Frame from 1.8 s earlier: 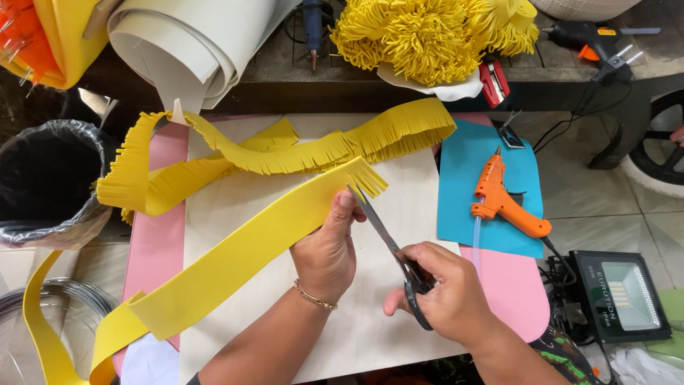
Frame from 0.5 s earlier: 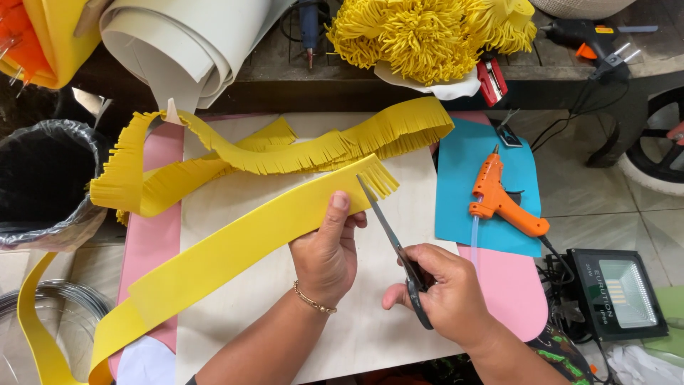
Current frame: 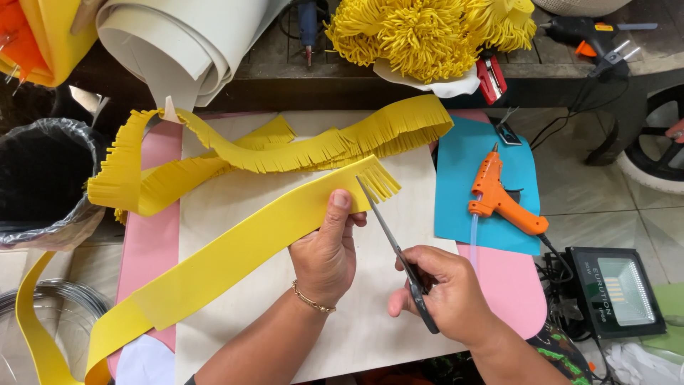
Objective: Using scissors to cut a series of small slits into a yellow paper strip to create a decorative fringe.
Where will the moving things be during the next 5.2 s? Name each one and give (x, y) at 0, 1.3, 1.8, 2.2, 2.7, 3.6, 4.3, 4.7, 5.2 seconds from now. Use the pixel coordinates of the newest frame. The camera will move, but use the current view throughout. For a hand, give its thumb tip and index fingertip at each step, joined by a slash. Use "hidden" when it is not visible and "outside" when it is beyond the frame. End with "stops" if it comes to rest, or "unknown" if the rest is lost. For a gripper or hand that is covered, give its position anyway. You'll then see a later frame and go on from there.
left hand: (342, 197)/(340, 194) (347, 192)/(344, 190) (344, 192)/(342, 188) (345, 193)/(347, 192) (346, 196)/(347, 193) (328, 189)/(325, 183) (349, 198)/(350, 196) (337, 194)/(335, 188) (345, 194)/(347, 197)
right hand: (389, 298)/(400, 276) (384, 310)/(383, 257) (384, 309)/(384, 265) (382, 304)/(390, 270) (378, 305)/(389, 275) (377, 310)/(387, 275) (378, 306)/(389, 278) (384, 302)/(389, 285) (374, 309)/(387, 276)

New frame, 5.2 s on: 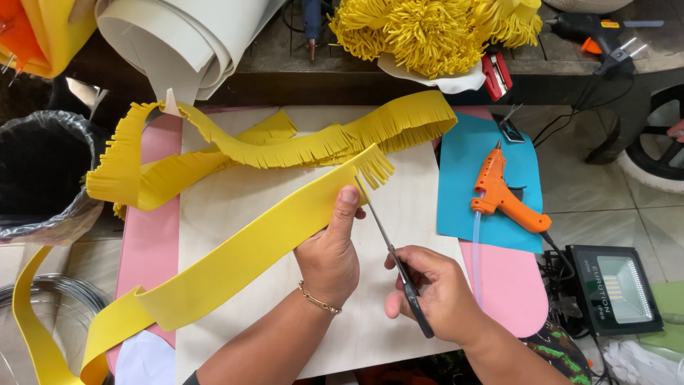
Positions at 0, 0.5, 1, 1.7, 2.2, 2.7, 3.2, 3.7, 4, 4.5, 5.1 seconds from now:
long yellow foam strip: (245, 246) (234, 239) (244, 239) (249, 244) (231, 239) (249, 241) (241, 241) (225, 235) (248, 238) stops
left hand: (349, 189)/(350, 192) (324, 182)/(322, 177) (339, 187)/(336, 183) (349, 192)/(347, 189) (319, 178)/(315, 171) (347, 191)/(342, 187) (325, 182)/(321, 174) (311, 175)/(303, 169) (349, 190)/(342, 183) (350, 191)/(346, 185) (340, 188)/(331, 176)
right hand: (376, 305)/(389, 272) (372, 310)/(388, 275) (377, 306)/(388, 275) (382, 295)/(395, 276) (376, 308)/(390, 275) (383, 295)/(391, 272) (379, 303)/(390, 276) (371, 310)/(387, 271) (380, 300)/(390, 269) (373, 302)/(392, 268) (387, 293)/(398, 272)

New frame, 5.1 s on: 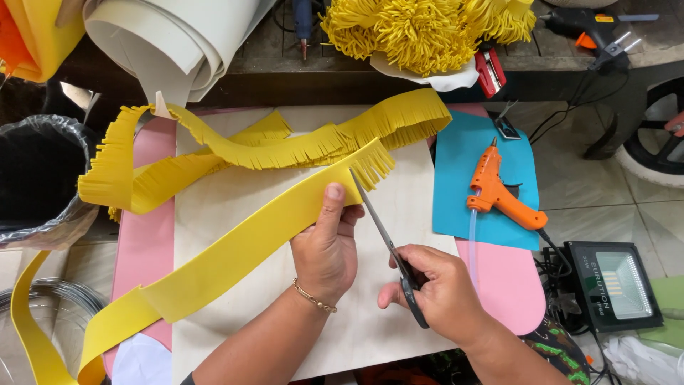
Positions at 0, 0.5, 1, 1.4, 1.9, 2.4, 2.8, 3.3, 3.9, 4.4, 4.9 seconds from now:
left hand: (333, 189)/(325, 177) (328, 185)/(320, 175) (340, 191)/(336, 185) (337, 191)/(333, 183) (316, 180)/(310, 172) (333, 185)/(328, 181) (349, 193)/(347, 191) (348, 192)/(346, 190) (343, 189)/(344, 189) (347, 192)/(348, 192) (330, 184)/(326, 179)
right hand: (383, 294)/(393, 273) (371, 303)/(387, 270) (374, 297)/(392, 273) (386, 292)/(390, 273) (377, 305)/(385, 273) (371, 307)/(386, 270) (382, 297)/(391, 270) (388, 293)/(393, 271) (378, 303)/(391, 269) (377, 300)/(399, 276) (371, 308)/(391, 270)

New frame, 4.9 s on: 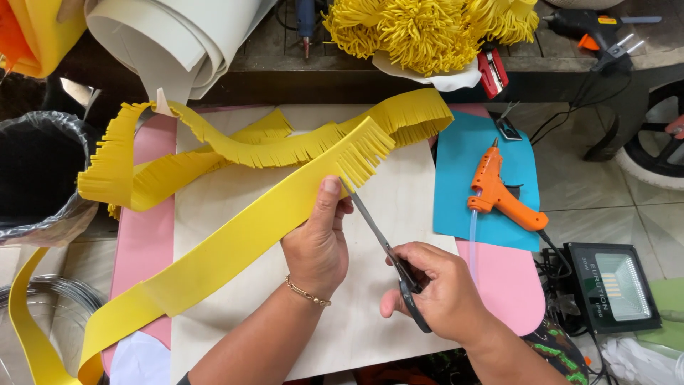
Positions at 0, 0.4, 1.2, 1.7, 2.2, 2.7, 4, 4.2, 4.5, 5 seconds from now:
long yellow foam strip: (242, 230) (251, 232) (251, 231) (254, 226) (256, 228) (255, 228) (248, 224) (254, 229) (257, 229) (241, 226)
left hand: (331, 182)/(327, 178) (349, 191)/(349, 191) (341, 186)/(337, 184) (332, 187)/(324, 177) (336, 187)/(332, 182) (336, 187)/(332, 182) (329, 184)/(318, 173) (342, 188)/(334, 181) (344, 189)/(334, 178) (323, 180)/(311, 172)
right hand: (371, 308)/(391, 269) (375, 300)/(394, 270) (371, 299)/(390, 273) (377, 294)/(397, 269) (387, 289)/(395, 269) (386, 287)/(396, 269) (378, 304)/(390, 271) (379, 298)/(394, 270) (388, 292)/(393, 272) (377, 308)/(392, 271)

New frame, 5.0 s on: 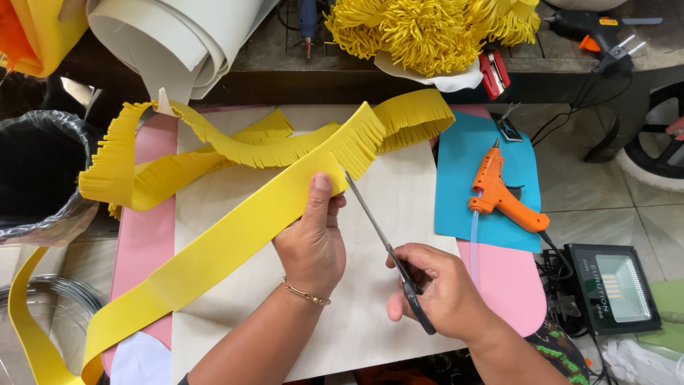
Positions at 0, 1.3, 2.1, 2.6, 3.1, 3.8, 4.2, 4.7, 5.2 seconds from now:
long yellow foam strip: (242, 226) (254, 229) (254, 229) (253, 228) (251, 228) (246, 224) (255, 229) stops
left hand: (324, 180)/(312, 172) (342, 188)/(335, 179) (346, 190)/(341, 189) (342, 187)/(335, 183) (343, 188)/(339, 187) (328, 183)/(322, 178) (347, 190)/(342, 197) (344, 190)/(339, 189) (344, 189)/(339, 191)
right hand: (378, 308)/(392, 272) (376, 296)/(397, 274) (372, 307)/(392, 272) (389, 296)/(395, 272) (372, 305)/(390, 272) (371, 311)/(387, 274) (372, 305)/(390, 272) (389, 296)/(394, 273) (373, 307)/(391, 268)

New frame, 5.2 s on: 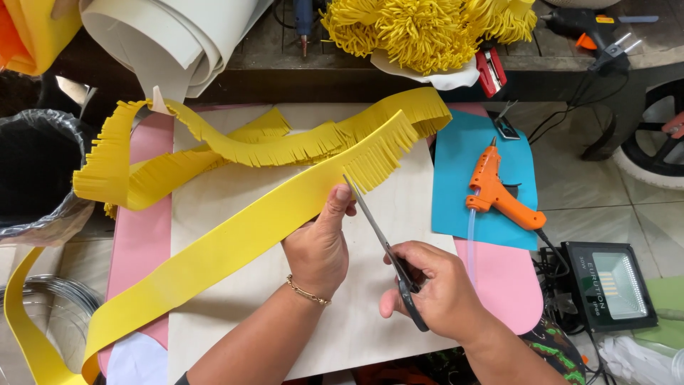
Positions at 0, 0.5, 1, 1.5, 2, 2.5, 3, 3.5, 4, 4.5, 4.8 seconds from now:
long yellow foam strip: (252, 226) (258, 226) (249, 224) (257, 225) (243, 220) (239, 218) (254, 223) (258, 227) (256, 226) (258, 227) (245, 223)
left hand: (341, 188)/(337, 190) (350, 194)/(350, 200) (337, 186)/(333, 187) (354, 193)/(350, 196) (329, 181)/(326, 177) (317, 177)/(309, 168) (345, 190)/(345, 191) (353, 194)/(351, 200) (349, 192)/(349, 198) (354, 196)/(354, 200) (324, 184)/(320, 177)
right hand: (371, 306)/(388, 267) (373, 300)/(398, 273) (373, 308)/(387, 272) (383, 293)/(393, 270) (380, 304)/(389, 272) (372, 310)/(389, 271) (374, 304)/(390, 267) (382, 296)/(391, 271) (374, 304)/(390, 267) (377, 300)/(397, 272) (383, 304)/(389, 270)

